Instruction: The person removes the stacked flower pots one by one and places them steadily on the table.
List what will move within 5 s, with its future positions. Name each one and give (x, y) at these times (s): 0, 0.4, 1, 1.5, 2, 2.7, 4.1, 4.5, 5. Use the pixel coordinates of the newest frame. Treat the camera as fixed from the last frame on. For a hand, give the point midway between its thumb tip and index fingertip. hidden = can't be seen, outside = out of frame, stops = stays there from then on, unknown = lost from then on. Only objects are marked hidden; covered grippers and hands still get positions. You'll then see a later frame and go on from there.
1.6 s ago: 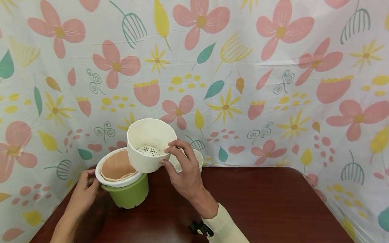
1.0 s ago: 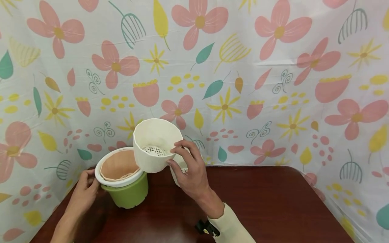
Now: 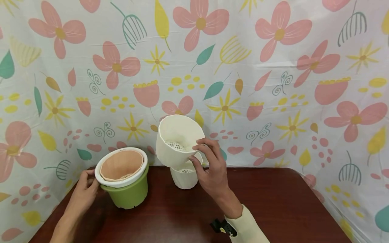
cream ribbed flower pot: (179, 140) (187, 140) (193, 139) (198, 139) (202, 139) (211, 140) (224, 145) stops
right hand: (197, 152) (205, 150) (212, 150) (217, 150) (221, 150) (229, 151) (242, 157) stops

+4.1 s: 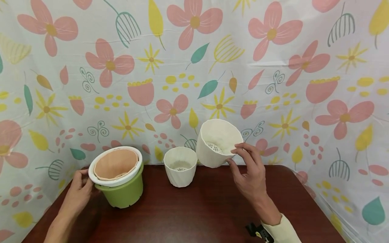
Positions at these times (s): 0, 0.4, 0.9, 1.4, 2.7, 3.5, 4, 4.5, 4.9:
cream ribbed flower pot: (218, 143) (219, 144) (220, 145) (223, 148) (221, 155) (221, 160) (221, 162) stops
right hand: (236, 155) (237, 156) (237, 157) (239, 159) (238, 164) (238, 168) (238, 170) stops

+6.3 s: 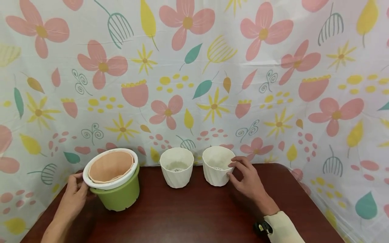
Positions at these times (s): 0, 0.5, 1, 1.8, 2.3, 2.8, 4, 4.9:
right hand: (235, 170) (237, 167) (237, 165) (228, 163) (220, 161) (214, 161) (195, 162) (180, 163)

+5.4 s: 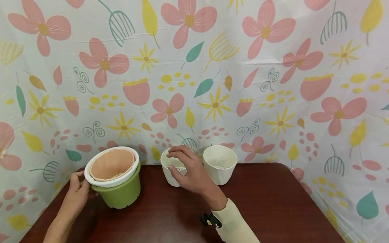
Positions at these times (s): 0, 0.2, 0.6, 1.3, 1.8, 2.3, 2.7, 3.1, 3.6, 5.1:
right hand: (174, 162) (170, 163) (162, 165) (152, 168) (145, 169) (139, 170) (138, 170) (134, 171) (131, 173) (127, 176)

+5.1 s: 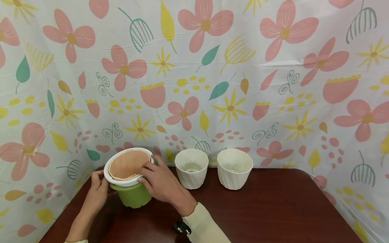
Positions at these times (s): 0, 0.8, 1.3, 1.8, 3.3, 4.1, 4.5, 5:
peach flower pot: (129, 166) (129, 164) (128, 162) (128, 163) (127, 160) (127, 158) (127, 156) (128, 155)
right hand: (143, 176) (144, 176) (143, 176) (143, 178) (141, 171) (142, 169) (143, 168) (145, 166)

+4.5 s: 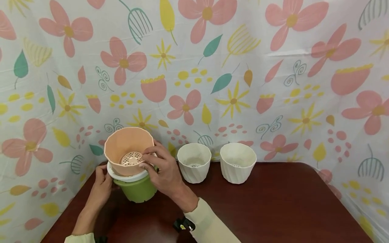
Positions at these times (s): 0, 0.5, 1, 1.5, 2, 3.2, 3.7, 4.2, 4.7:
peach flower pot: (129, 152) (130, 150) (133, 148) (135, 147) (137, 147) (148, 148) (157, 148) (164, 148) (170, 147)
right hand: (145, 164) (147, 162) (149, 159) (153, 158) (157, 158) (168, 159) (177, 159) (186, 159) (192, 160)

